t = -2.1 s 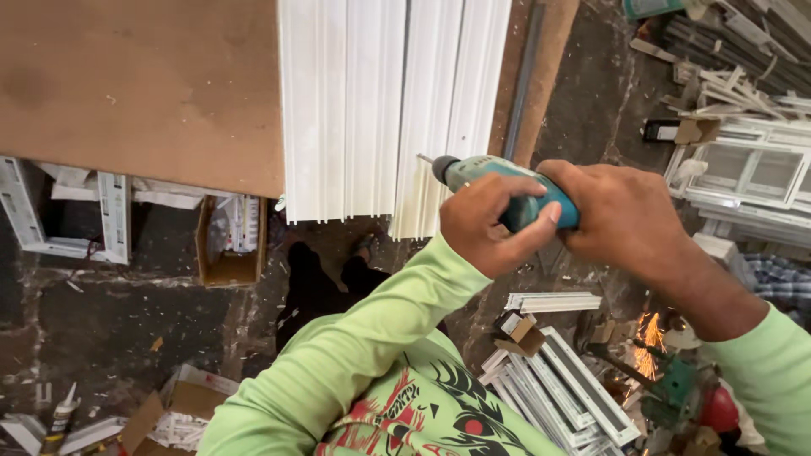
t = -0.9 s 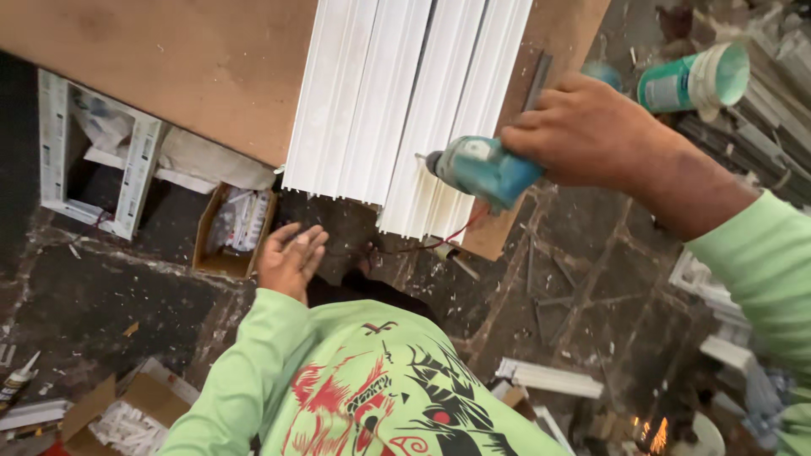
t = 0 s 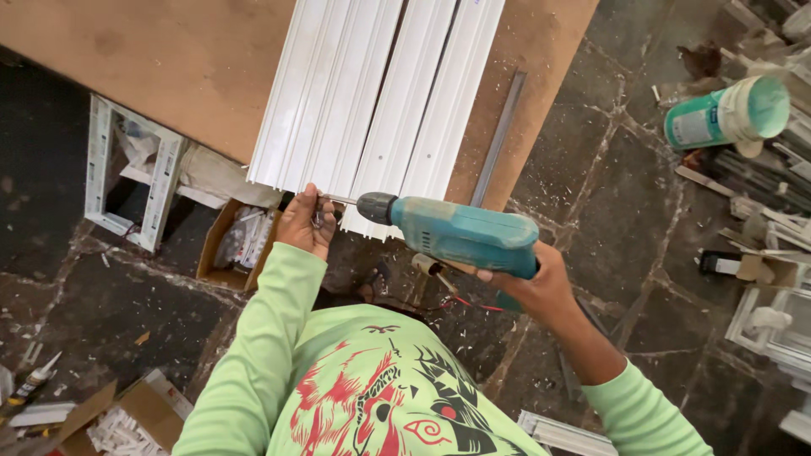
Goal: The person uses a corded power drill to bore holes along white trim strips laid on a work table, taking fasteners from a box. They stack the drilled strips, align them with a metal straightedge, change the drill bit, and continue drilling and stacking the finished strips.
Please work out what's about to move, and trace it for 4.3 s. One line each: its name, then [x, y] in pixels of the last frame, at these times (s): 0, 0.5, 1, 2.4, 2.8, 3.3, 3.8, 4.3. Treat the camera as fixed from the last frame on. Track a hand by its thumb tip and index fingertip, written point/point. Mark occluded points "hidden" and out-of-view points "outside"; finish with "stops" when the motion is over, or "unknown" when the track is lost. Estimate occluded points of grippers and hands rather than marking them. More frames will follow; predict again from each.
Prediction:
teal corded power drill: [471, 236] [454, 172] [447, 135] [352, 79] [348, 58] [345, 73] [421, 122] [437, 211]
left hand: [308, 190]/[314, 196] [344, 209]/[360, 215] [306, 180]/[318, 182] [321, 65]/[318, 58] [326, 49]/[316, 43] [257, 245]/[252, 227] [259, 256]/[259, 247] [287, 160]/[287, 158]
right hand: [484, 276]/[488, 252] [469, 212]/[488, 182] [465, 167]/[488, 139] [397, 70]/[367, 48] [387, 47]/[365, 33] [379, 47]/[356, 50] [438, 157]/[446, 117] [448, 253]/[459, 224]

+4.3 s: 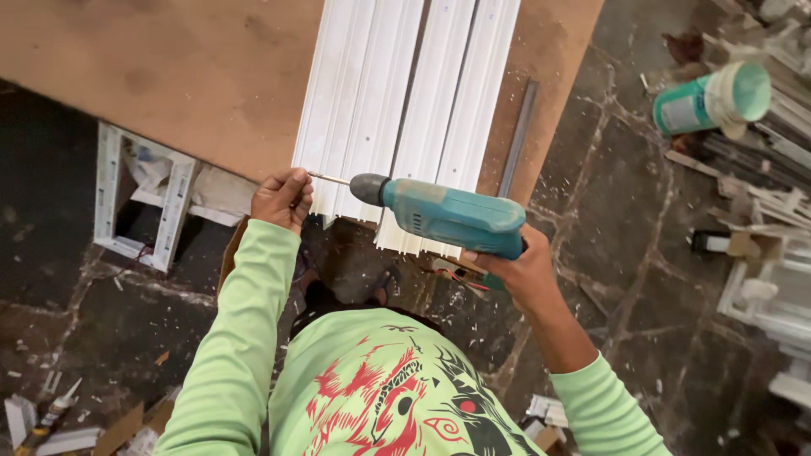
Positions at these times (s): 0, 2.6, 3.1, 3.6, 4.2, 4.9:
teal corded power drill: [456, 218] [329, 55] [336, 58] [365, 75] [297, 92] [228, 50]
left hand: [299, 174]/[299, 172] [291, 13]/[286, 43] [309, 35]/[296, 36] [225, 334]/[214, 324] [198, 255]/[195, 251] outside

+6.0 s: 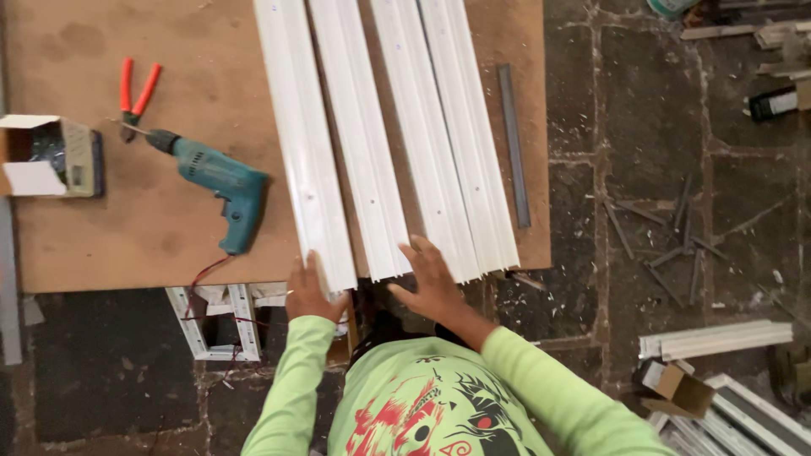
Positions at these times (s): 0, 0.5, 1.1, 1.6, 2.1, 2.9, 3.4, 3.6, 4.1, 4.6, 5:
white trim strip: [302, 139] [305, 146] [302, 133] [303, 126] [304, 132] [274, 109] [274, 109] [274, 109] hidden hidden hidden
white trim strip: [359, 137] [358, 141] [362, 129] [367, 124] [368, 110] [355, 93] [358, 88] [347, 99] [297, 132] [284, 144] [284, 170]
white trim strip: [422, 139] [422, 139] [422, 139] [422, 139] [422, 139] [422, 139] [422, 139] [422, 139] [422, 139] [422, 139] [418, 122]
left hand: [349, 295]/[310, 248] [356, 289]/[307, 242] [355, 282]/[314, 235] [361, 271]/[319, 231] [356, 277]/[351, 260] [394, 250]/[365, 246] [386, 259]/[369, 238] [389, 282]/[368, 255] [369, 318]/[348, 292] [371, 299]/[350, 277] [425, 249]/[416, 242]
right hand: [395, 285]/[407, 243] [360, 269]/[397, 214] [373, 266]/[405, 208] [377, 276]/[394, 227] [358, 267]/[375, 225] [399, 209]/[406, 210] [372, 140]/[377, 134] [372, 159]/[376, 148] [342, 198]/[343, 185] [391, 224]/[413, 192] [419, 243]/[435, 213]

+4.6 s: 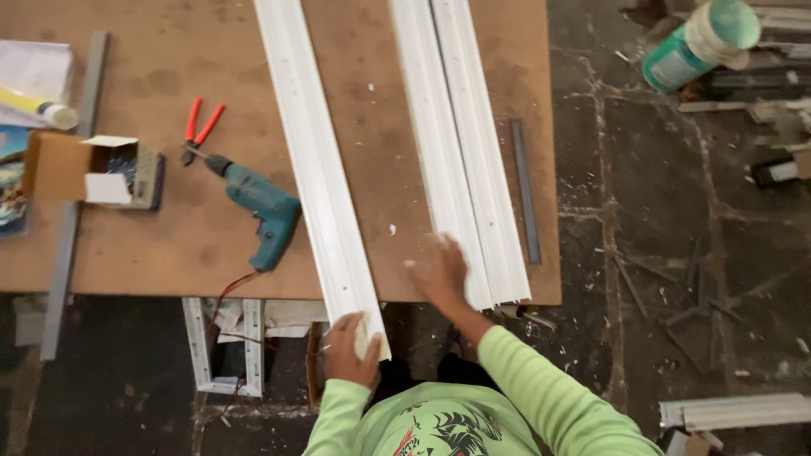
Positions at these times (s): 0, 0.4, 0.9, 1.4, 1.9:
white trim strip: [319, 175] [318, 197] stops
white trim strip: [440, 152] [433, 157] [425, 170] [420, 178] [409, 185]
white trim strip: [482, 149] [482, 149] [500, 160] [515, 170] [539, 165]
left hand: [381, 336]/[362, 313] [437, 291]/[428, 284] [400, 294]/[386, 294] [401, 309]/[360, 269] [389, 327]/[350, 315]
right hand: [406, 263]/[428, 234] [431, 284]/[448, 255] [441, 298]/[465, 253] [430, 298]/[450, 238] [447, 301]/[465, 242]

